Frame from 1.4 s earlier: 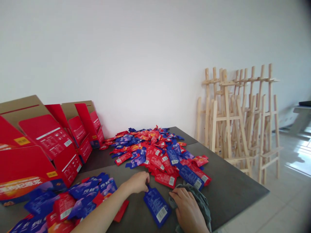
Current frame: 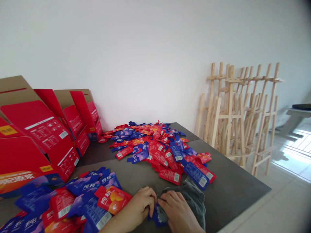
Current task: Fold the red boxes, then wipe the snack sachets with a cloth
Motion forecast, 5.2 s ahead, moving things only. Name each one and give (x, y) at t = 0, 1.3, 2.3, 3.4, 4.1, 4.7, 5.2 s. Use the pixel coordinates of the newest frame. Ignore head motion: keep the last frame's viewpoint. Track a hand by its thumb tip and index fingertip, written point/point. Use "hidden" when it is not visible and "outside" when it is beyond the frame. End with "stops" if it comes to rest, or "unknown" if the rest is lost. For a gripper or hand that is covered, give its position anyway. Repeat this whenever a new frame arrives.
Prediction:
grey-green cloth: (190, 202) (199, 206) (196, 200) (198, 195) (199, 195) (197, 200) (200, 200)
blue snack sachet: (158, 215) (165, 203) (163, 204) (113, 184) (101, 206) stops
red snack sachet: (124, 153) (124, 153) (124, 153) (124, 153) (138, 165) (160, 188) (163, 201)
left hand: (147, 211)/(152, 219) (146, 207)/(151, 211) (145, 209)/(151, 210) (113, 182)/(113, 179) (141, 159)/(139, 166) (160, 192)/(150, 176) (151, 207)/(158, 198)
right hand: (169, 216)/(156, 203) (173, 217)/(163, 207) (174, 202)/(164, 195) (183, 206)/(169, 191) (182, 207)/(169, 192) (176, 210)/(163, 200) (181, 210)/(165, 196)

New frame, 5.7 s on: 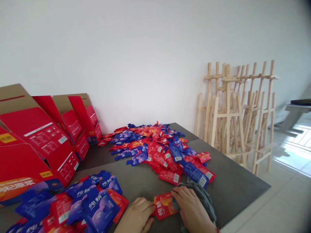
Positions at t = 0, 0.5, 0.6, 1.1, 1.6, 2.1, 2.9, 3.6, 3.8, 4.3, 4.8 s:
grey-green cloth: (200, 199) (198, 204) (200, 204) (195, 205) (205, 199) (201, 203) (206, 202) (206, 198) stops
blue snack sachet: (101, 210) (101, 210) (101, 210) (101, 210) (101, 210) (101, 210) (101, 210) (101, 210) (101, 210) (80, 208) (63, 205)
red snack sachet: (164, 205) (161, 206) (163, 205) (160, 210) (169, 204) (165, 206) (169, 205) (153, 193) (139, 191) (115, 203) (102, 200)
small heap of red and blue sachets: (66, 203) (66, 203) (66, 203) (66, 203) (66, 203) (66, 203) (66, 203) (66, 203) (66, 203) (67, 199) (64, 194)
left hand: (151, 219)/(158, 213) (149, 216)/(155, 217) (149, 216)/(155, 216) (154, 223)/(163, 211) (156, 223)/(162, 211) (156, 224)/(163, 211) (154, 222)/(161, 209) (145, 195)/(153, 194) (126, 203)/(140, 189) (108, 224)/(120, 208) (104, 205)/(100, 210)
right hand: (181, 206)/(169, 194) (173, 214)/(161, 208) (181, 213)/(168, 203) (170, 213)/(157, 202) (189, 208)/(175, 194) (183, 215)/(166, 198) (191, 216)/(175, 204) (193, 207)/(178, 191) stops

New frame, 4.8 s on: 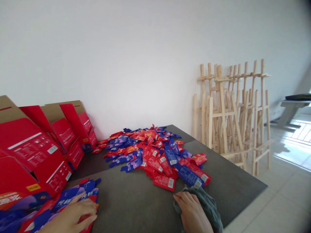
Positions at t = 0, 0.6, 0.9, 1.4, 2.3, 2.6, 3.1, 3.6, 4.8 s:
grey-green cloth: (203, 203) (204, 204) (204, 207) (187, 212) (191, 213) (195, 207) (188, 209) (205, 204) (202, 213)
blue snack sachet: (45, 222) (45, 232) stops
red snack sachet: (88, 214) (79, 227) stops
blue snack sachet: (133, 165) (134, 165) (162, 203) (149, 227) (151, 214) (155, 208) (152, 206) (160, 203) (159, 222)
left hand: (96, 217)/(91, 223) (130, 176)/(133, 174) (158, 218)/(159, 199) (147, 218)/(149, 211) (151, 210)/(153, 198) (151, 206)/(152, 195) (152, 204)/(152, 192) (149, 201)/(153, 189) (155, 231)/(153, 216)
right hand: (188, 214)/(173, 199) (188, 215)/(173, 199) (189, 214)/(175, 196) (166, 231)/(150, 208) (173, 221)/(157, 203) (177, 211)/(163, 198) (167, 225)/(151, 213) (192, 206)/(179, 190) (180, 232)/(165, 210)

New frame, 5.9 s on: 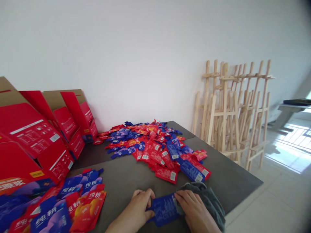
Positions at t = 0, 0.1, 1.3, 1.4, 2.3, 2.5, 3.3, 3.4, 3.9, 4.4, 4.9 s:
grey-green cloth: (205, 201) (213, 200) (201, 197) (201, 197) (194, 200) (192, 200) (189, 198) (191, 197) (189, 199) (182, 196) (193, 194)
blue snack sachet: (165, 209) (167, 208) (89, 200) (86, 199) (94, 197) stops
red snack sachet: (166, 175) (166, 175) (165, 174) (165, 174) (156, 202) (153, 204) (152, 201) (154, 201) (156, 193) stops
right hand: (191, 210)/(175, 196) (196, 208)/(181, 191) (173, 189)/(170, 174) (172, 186)/(170, 176) (162, 198)/(160, 187) (161, 205)/(154, 196) (162, 205)/(152, 191) (167, 202)/(157, 188) (165, 212)/(153, 210) (153, 202)/(145, 196) (176, 188)/(168, 182)

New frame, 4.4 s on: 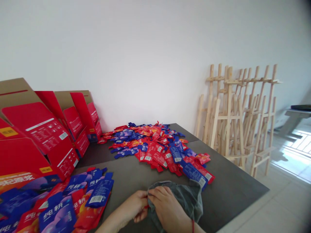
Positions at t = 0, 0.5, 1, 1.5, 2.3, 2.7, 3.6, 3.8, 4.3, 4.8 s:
grey-green cloth: (185, 199) (196, 198) (201, 199) (188, 196) (192, 193) (193, 194) (193, 194) (199, 195) (196, 201) (205, 201)
red snack sachet: (159, 195) (159, 196) (158, 194) (150, 194) (113, 186) stops
red snack sachet: hidden hidden hidden hidden (151, 163) (154, 164) (156, 194) (154, 194) (160, 205) (164, 202)
left hand: (152, 204)/(154, 204) (150, 204)/(154, 205) (152, 203)/(155, 204) (146, 197)/(147, 200) unknown
right hand: (155, 203)/(147, 197) (178, 191)/(170, 184) (180, 202)/(168, 193) (163, 195)/(152, 186) (171, 191)/(162, 180) (171, 190)/(162, 180) (171, 193)/(160, 184) (179, 196)/(168, 185) (175, 206)/(161, 191) (183, 199)/(172, 188)

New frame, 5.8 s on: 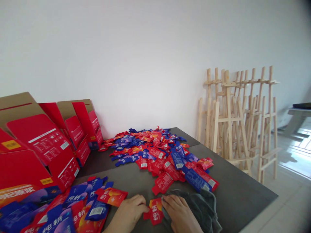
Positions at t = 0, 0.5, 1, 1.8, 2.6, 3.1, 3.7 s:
grey-green cloth: (198, 207) (208, 209) (205, 206) (205, 205) (203, 205) (205, 204) (205, 202)
right hand: (176, 219)/(160, 203) (184, 216)/(169, 201) (178, 212)/(166, 204) (177, 214)/(167, 210) (179, 213)/(165, 204) (175, 209)/(169, 207) (175, 207)/(170, 205)

